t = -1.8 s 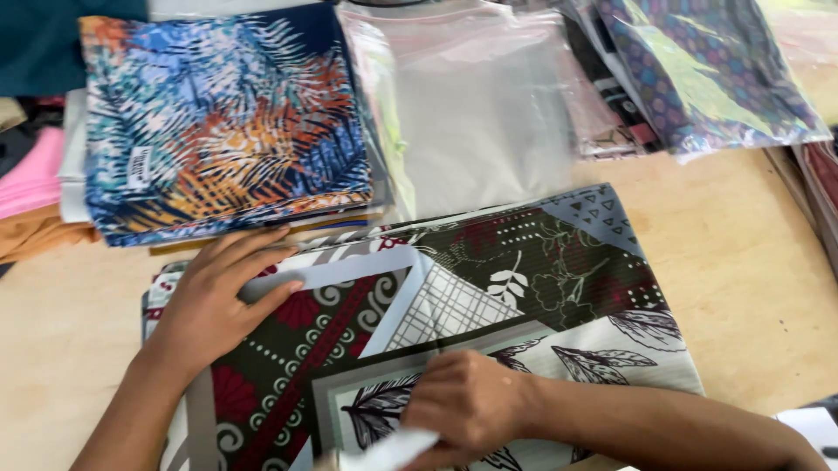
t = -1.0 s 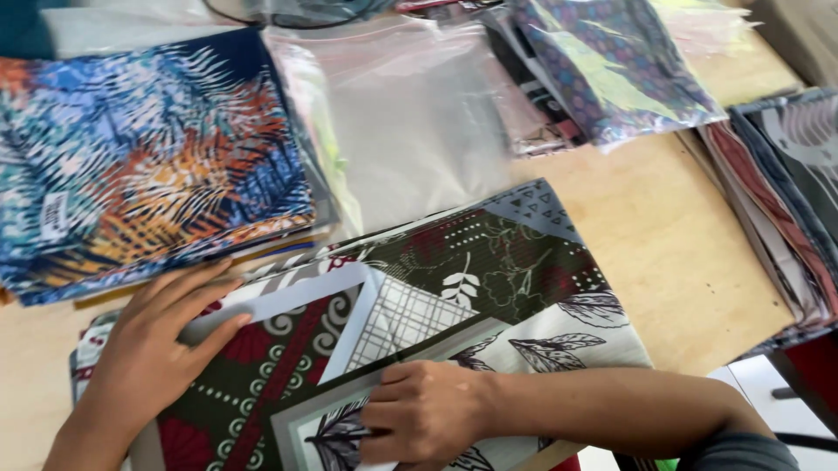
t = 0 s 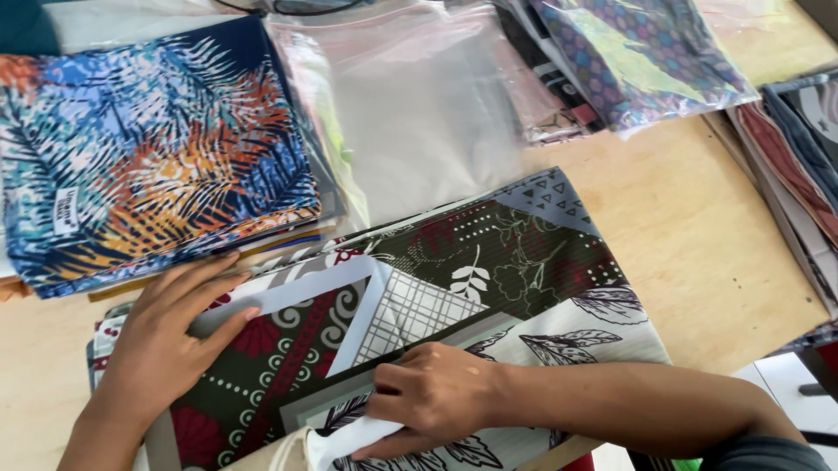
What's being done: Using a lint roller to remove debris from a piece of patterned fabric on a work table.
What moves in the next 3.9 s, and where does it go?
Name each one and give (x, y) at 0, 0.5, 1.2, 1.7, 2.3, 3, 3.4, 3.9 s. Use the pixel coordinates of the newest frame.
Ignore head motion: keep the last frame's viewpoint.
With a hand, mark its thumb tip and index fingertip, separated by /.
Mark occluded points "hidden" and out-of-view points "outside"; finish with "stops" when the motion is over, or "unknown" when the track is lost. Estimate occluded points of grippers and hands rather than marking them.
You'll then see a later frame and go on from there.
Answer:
lint roller with white handle: (312, 451) (294, 457) (299, 449) (284, 446) (290, 452) outside outside outside
right hand: (359, 458)/(388, 411) (354, 456)/(395, 410) (356, 453)/(359, 398) (356, 420)/(370, 385) (365, 426)/(378, 392) outside/(393, 426) outside/(387, 433) outside/(396, 430)

